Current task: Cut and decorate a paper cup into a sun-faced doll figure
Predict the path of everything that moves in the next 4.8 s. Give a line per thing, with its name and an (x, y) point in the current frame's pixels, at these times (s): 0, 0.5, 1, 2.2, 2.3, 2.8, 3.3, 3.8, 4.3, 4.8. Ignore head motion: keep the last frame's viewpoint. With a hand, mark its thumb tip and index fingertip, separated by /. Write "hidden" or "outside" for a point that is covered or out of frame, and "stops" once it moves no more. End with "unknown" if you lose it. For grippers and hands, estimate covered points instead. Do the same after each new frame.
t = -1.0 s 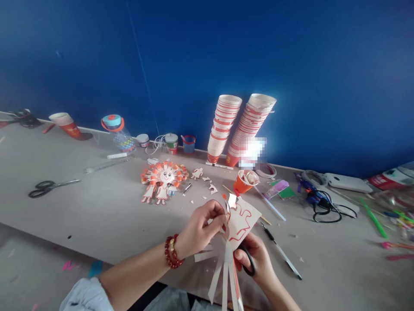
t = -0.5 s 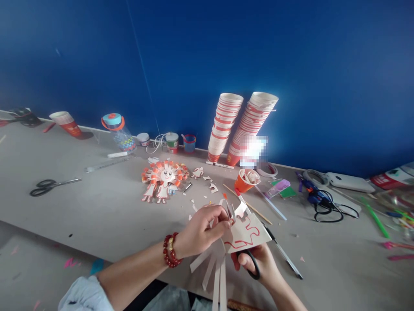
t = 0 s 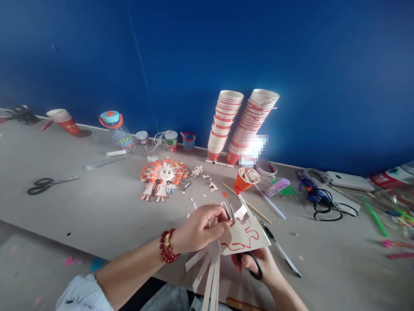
paper cup cutout with radiating strips and red-outlined body: (221, 244) (221, 244) (219, 243) (227, 244) (226, 245) (216, 239) (211, 238) (210, 238) (208, 237) (213, 234)
left hand: (228, 224)/(227, 229) (229, 225)/(226, 229) (230, 225)/(226, 229) (230, 224)/(227, 229) (230, 224)/(228, 228) (226, 220)/(223, 224) (222, 222)/(221, 226) (221, 222)/(220, 225) (218, 221)/(219, 223) (221, 217)/(223, 218)
right hand: (243, 262)/(237, 257) (241, 260)/(243, 263) (242, 261)/(236, 252) (240, 257)/(236, 259) (240, 257)/(237, 260) (239, 257)/(238, 255) (239, 263)/(240, 260) (237, 265)/(239, 258) (238, 267)/(233, 255) (238, 259)/(241, 257)

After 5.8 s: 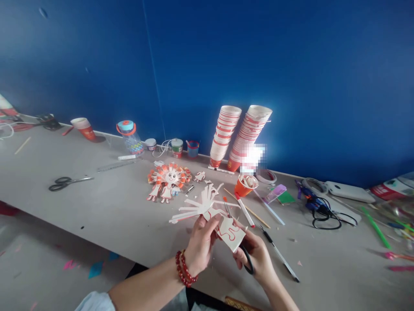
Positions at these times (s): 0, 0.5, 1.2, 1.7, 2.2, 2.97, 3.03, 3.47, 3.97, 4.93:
paper cup cutout with radiating strips and red-outlined body: (210, 213) (210, 202) stops
black-handled scissors: (240, 244) (240, 239) (239, 237) (239, 237) (239, 237) (236, 236) (237, 236) (236, 237) (236, 237) (241, 223)
left hand: (220, 214)/(222, 215) (224, 211)/(229, 215) (224, 209)/(230, 207) (223, 209)/(227, 211) (223, 208)/(227, 215) (222, 209)/(222, 216) (222, 209)/(221, 217) (222, 210)/(217, 219) (221, 210)/(213, 219) (221, 213)/(223, 216)
right hand: (232, 248)/(223, 228) (229, 239)/(222, 233) (231, 240)/(227, 240) (229, 238)/(229, 240) (229, 239)/(234, 244) (228, 239)/(231, 245) (227, 239)/(232, 245) (226, 241)/(233, 246) (224, 242)/(230, 245) (228, 224)/(233, 214)

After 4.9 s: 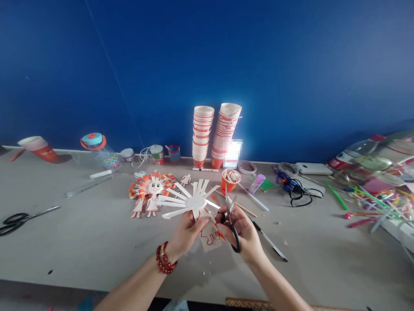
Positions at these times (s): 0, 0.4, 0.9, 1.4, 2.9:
paper cup cutout with radiating strips and red-outlined body: (197, 207) (195, 207) (188, 204) (191, 216) (201, 210)
black-handled scissors: (230, 223) (225, 221) (224, 217) (234, 212) (248, 209)
left hand: (209, 217)/(212, 218) (198, 212)/(205, 214) unknown
right hand: (217, 227)/(221, 215) (212, 224)/(217, 214) (211, 224)/(216, 210) (223, 216)/(224, 204) (233, 208)/(238, 199)

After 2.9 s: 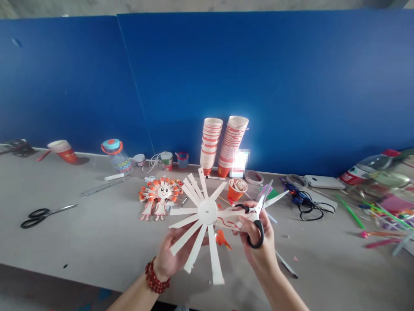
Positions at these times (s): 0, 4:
paper cup cutout with radiating strips and red-outlined body: (209, 214) (197, 211)
black-handled scissors: (255, 216) (222, 238)
left hand: (184, 225)/(202, 220) (196, 209)/(205, 224)
right hand: (240, 215)/(245, 206) (213, 244)/(218, 243)

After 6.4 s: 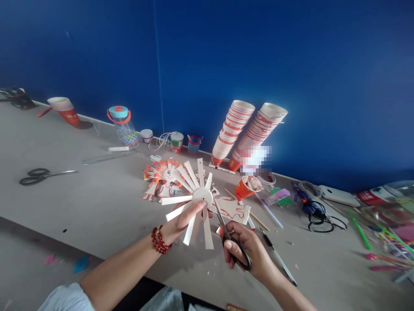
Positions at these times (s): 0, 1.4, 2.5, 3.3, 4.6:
black-handled scissors: (228, 238) (241, 259) (240, 243) (236, 240) (235, 240)
left hand: (206, 200)/(208, 216) (210, 206)/(210, 211) (207, 205)/(208, 206) (209, 206)/(209, 212) (209, 207)/(208, 214)
right hand: (224, 240)/(224, 240) (233, 262)/(238, 263) (233, 248)/(243, 248) (230, 241)/(240, 244) (229, 240)/(240, 254)

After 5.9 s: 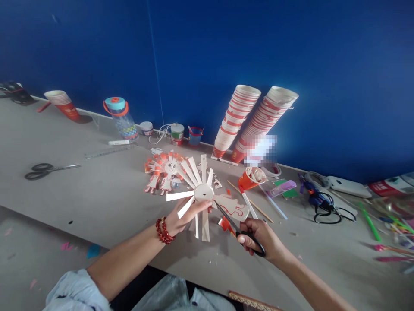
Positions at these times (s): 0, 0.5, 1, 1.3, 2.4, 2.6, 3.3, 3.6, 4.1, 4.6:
paper cup cutout with radiating strips and red-outlined body: (205, 195) (206, 196) (208, 197) (208, 198) (206, 195) (206, 195) (220, 197) (233, 197) (233, 205) (222, 225)
black-handled scissors: (239, 232) (240, 233) (240, 235) (243, 234) (238, 213) (229, 207) (248, 208) (266, 216) (242, 216) (289, 235)
left hand: (211, 201)/(212, 207) (212, 202)/(212, 207) (213, 203)/(213, 208) (212, 205)/(213, 208) (211, 197)/(215, 200) (213, 198)/(217, 199) (214, 237)/(219, 201) (196, 186)/(203, 182) (228, 211)/(236, 197) (225, 215)/(216, 218)
right hand: (236, 237)/(248, 241) (233, 240)/(250, 239) (231, 241)/(252, 241) (232, 241)/(254, 238) (226, 216)/(235, 206) (221, 206)/(228, 197) (236, 205)/(244, 198) (251, 211)/(257, 203) (244, 215)/(240, 206) (271, 232)/(272, 221)

